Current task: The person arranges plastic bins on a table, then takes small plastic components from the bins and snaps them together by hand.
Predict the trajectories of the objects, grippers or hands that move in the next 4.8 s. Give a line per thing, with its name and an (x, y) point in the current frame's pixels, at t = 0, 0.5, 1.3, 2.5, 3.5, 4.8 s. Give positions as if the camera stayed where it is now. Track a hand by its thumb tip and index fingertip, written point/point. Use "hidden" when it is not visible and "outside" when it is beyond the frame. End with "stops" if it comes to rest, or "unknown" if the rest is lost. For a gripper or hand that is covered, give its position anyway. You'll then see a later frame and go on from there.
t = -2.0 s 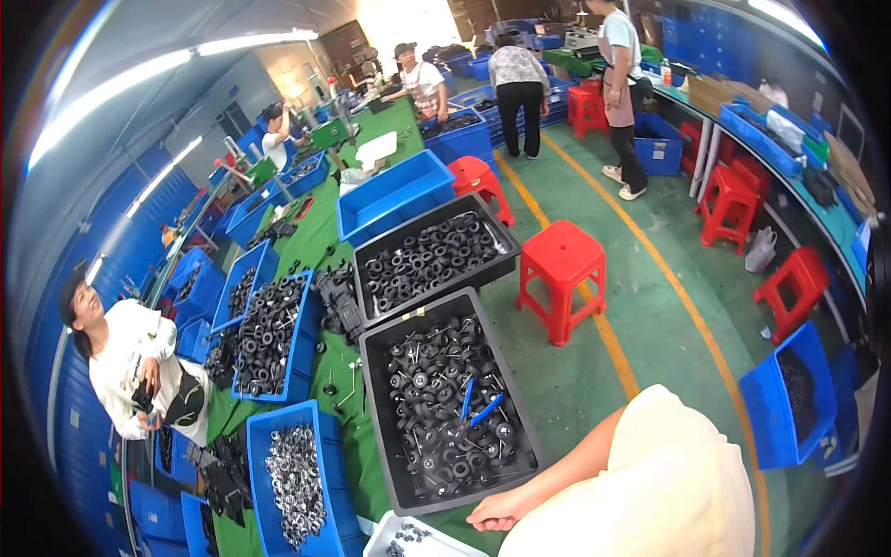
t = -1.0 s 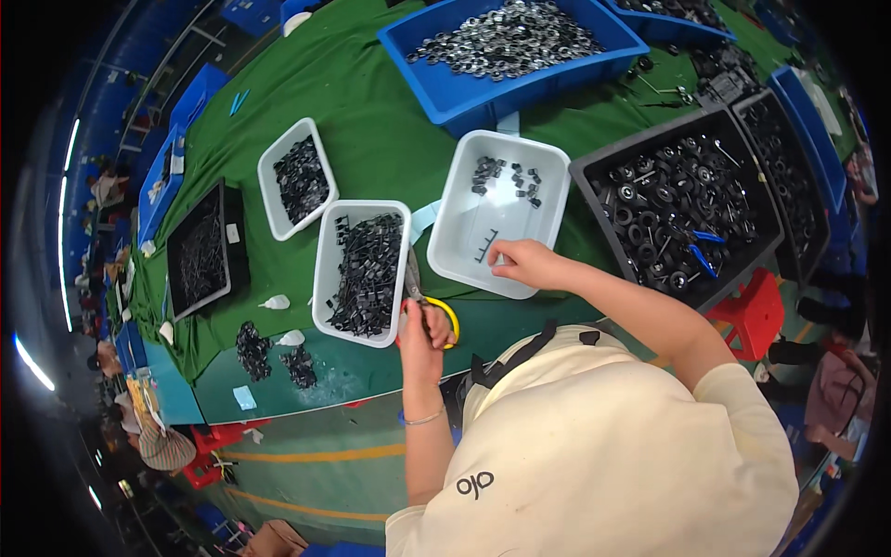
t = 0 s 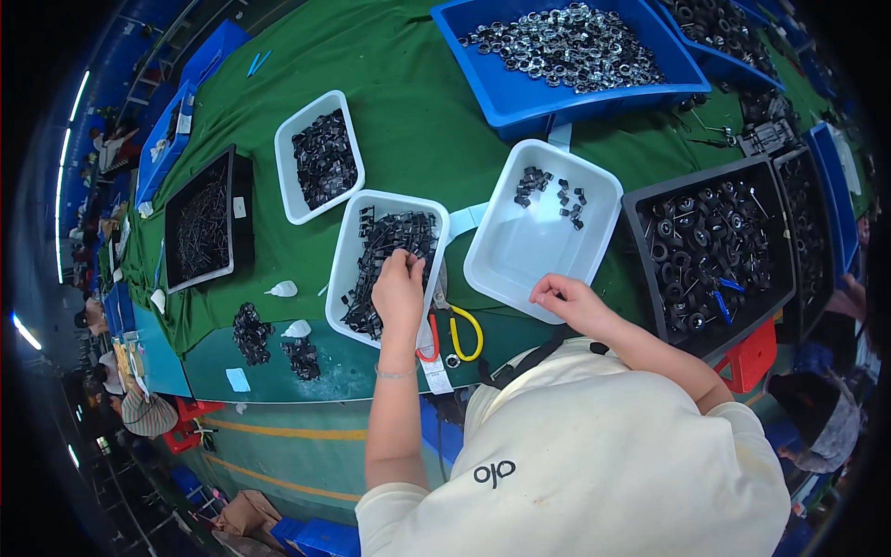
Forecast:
bunch of black plastic sprues: hidden (392, 254) (538, 356) (347, 309) hidden hidden
left hand: (417, 261)/(410, 262) (406, 263)/(398, 258) (556, 364)/(548, 363) (330, 278)/(329, 279) (385, 265)/(371, 264) (463, 297)/(463, 289)
right hand: (539, 300)/(535, 299) (549, 321)/(544, 320) (559, 373)/(558, 378) (564, 361)/(570, 361) (561, 303)/(550, 309) (587, 321)/(574, 325)

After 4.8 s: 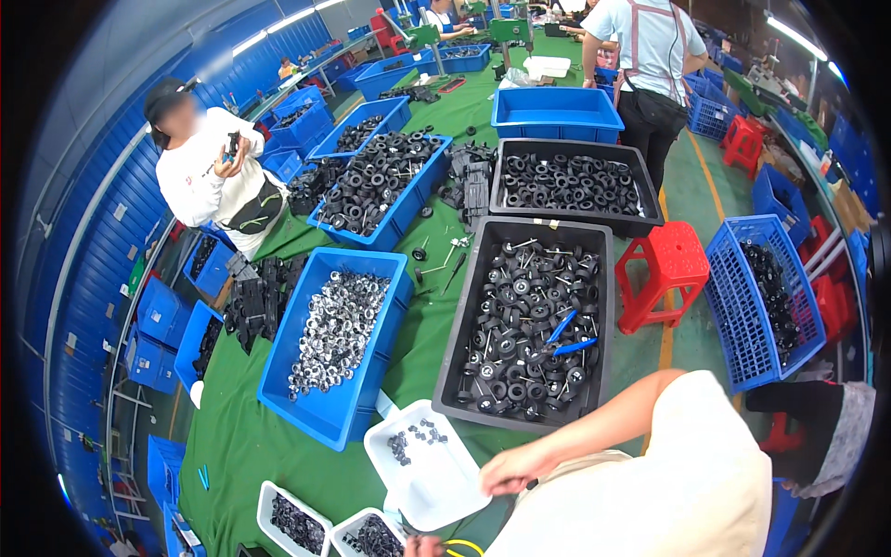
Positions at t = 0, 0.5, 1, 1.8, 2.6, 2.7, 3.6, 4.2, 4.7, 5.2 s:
left hand: (423, 541)/(424, 535) (451, 510)/(453, 505) (411, 531)/(421, 533) (445, 508)/(456, 508) (433, 506)/(443, 507) (440, 501)/(449, 502) outside outside outside outside
right hand: (492, 486)/(489, 495) (461, 514)/(462, 508) (465, 526)/(472, 524) (461, 511)/(466, 522) (457, 501)/(459, 510) (459, 507)/(463, 511) (476, 490)/(490, 488) (481, 473)/(489, 480) (481, 466)/(487, 475) (481, 481)/(490, 490)

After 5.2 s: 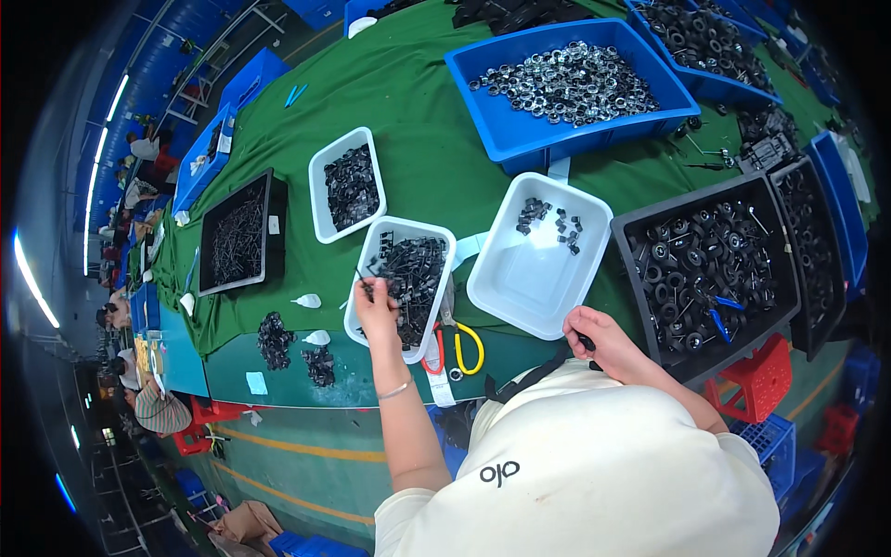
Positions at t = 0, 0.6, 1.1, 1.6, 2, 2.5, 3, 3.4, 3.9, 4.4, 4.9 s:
handful of small black plastic clips: (586, 341) hidden hidden hidden hidden hidden hidden hidden hidden hidden (589, 277)
bunch of black plastic sprues: (369, 290) (529, 343) (529, 334) (530, 325) (526, 315) (522, 304) (519, 298) (516, 293) (519, 289) hidden hidden
left hand: (383, 279)/(382, 282) (533, 352)/(532, 350) (508, 318)/(506, 317) (508, 338)/(510, 326) (491, 365)/(496, 350) (527, 314)/(518, 305) (402, 270)/(407, 286) (519, 297)/(517, 305) (524, 295)/(523, 306) (338, 305)/(345, 319) (437, 321)/(439, 330)
right hand: (574, 319)/(570, 333) (536, 342)/(530, 337) (553, 356)/(552, 359) (545, 345)/(529, 341) (557, 375)/(551, 376) (527, 328)/(525, 344) (530, 332)/(520, 345) (527, 321)/(528, 340) (515, 325)/(507, 333) (563, 337)/(565, 347) (600, 259)/(568, 270)

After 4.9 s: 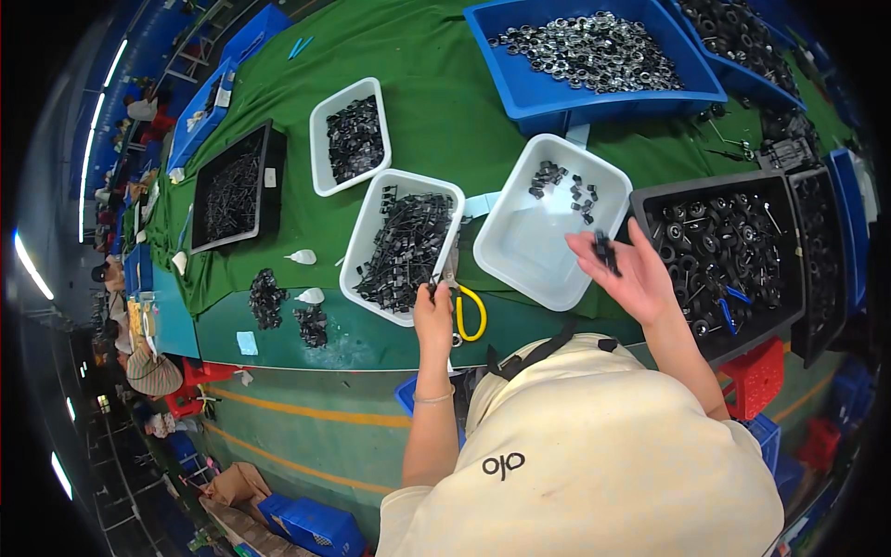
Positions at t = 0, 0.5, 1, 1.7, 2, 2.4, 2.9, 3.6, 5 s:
handful of small black plastic clips: (606, 252) (592, 195) stops
black plastic sprue with clips: hidden hidden (524, 292) (519, 284) (517, 280) (517, 272) (519, 229) hidden hidden
bunch of black plastic sprues: hidden hidden hidden hidden hidden hidden hidden (406, 212) (550, 291)
left hand: (442, 282)/(443, 293) (472, 245)/(466, 236) (522, 306)/(521, 309) (460, 310)/(457, 331) (527, 288)/(525, 291) (518, 286)/(514, 287) (536, 234)/(533, 249) (421, 209)/(418, 213) (555, 304)/(548, 295)
right hand: (622, 235)/(587, 242) (594, 287)/(575, 291) (554, 302)/(546, 288) (625, 318)/(624, 335) (574, 296)/(550, 289) (532, 315)/(516, 315) (578, 271)/(559, 286) (570, 295)/(578, 320) (557, 301)/(548, 305)

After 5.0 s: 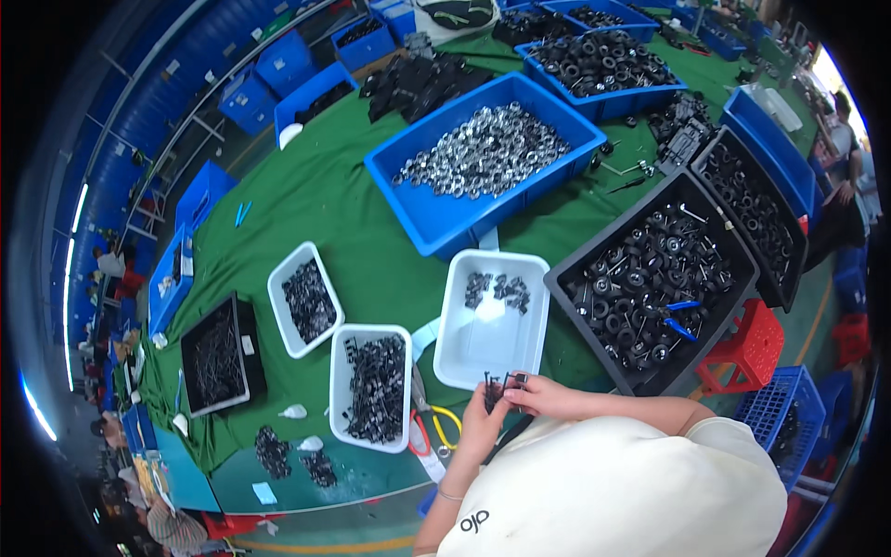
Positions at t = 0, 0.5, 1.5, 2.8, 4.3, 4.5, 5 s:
bunch of black plastic sprues: (500, 389) (487, 384) (485, 385) (491, 407) hidden hidden hidden
bunch of black plastic sprues: hidden hidden hidden hidden (388, 344) (357, 346) (486, 396)
left hand: (507, 398)/(500, 393) (484, 392)/(487, 397) (494, 396)/(493, 393) (499, 409)/(493, 403) (395, 350)/(382, 344) (362, 350)/(349, 341) (492, 405)/(483, 396)
right hand: (507, 395)/(503, 400) (498, 393)/(488, 402) (518, 417)/(505, 411) (507, 408)/(509, 420) (521, 411)/(520, 398) (512, 413)/(510, 400) (490, 411)/(496, 398)

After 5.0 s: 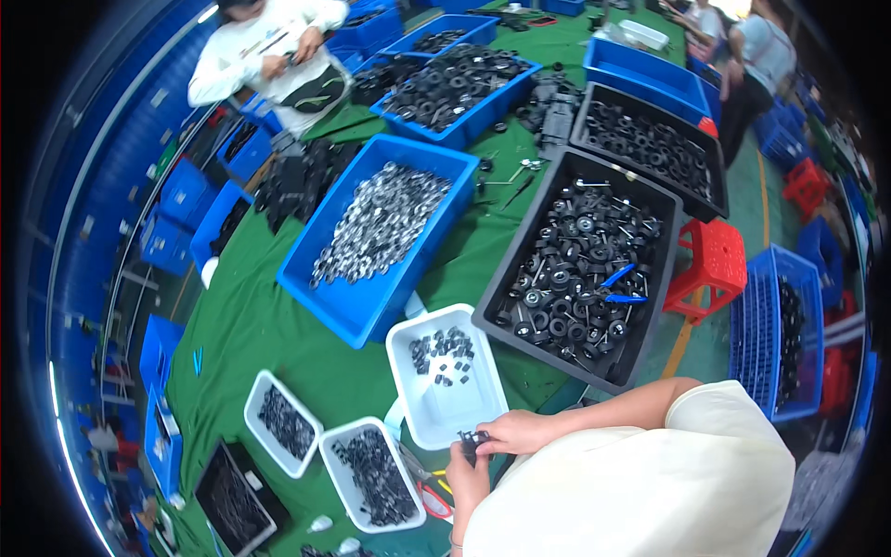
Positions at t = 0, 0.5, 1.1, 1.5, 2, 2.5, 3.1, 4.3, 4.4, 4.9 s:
bunch of black plastic sprues: (472, 443) (515, 442) (532, 502) (540, 507) (502, 518) (513, 516) (498, 546) outside (431, 546) (408, 500)
left hand: (482, 448)/(469, 443) (526, 455)/(519, 453) (538, 508)/(538, 500) (548, 510)/(548, 506) (511, 521)/(513, 517) (519, 520)/(519, 515) (497, 543)/(499, 539) outside (431, 539)/(444, 537) (407, 495)/(415, 501)
right hand: (481, 455)/(483, 440) (529, 443)/(534, 445) (520, 491)/(527, 489) (539, 510)/(546, 496) (500, 517)/(513, 511) (509, 507)/(520, 496) (495, 539)/(503, 537) (472, 529)/(481, 532) (467, 529)/(474, 528) (457, 500)/(471, 496)

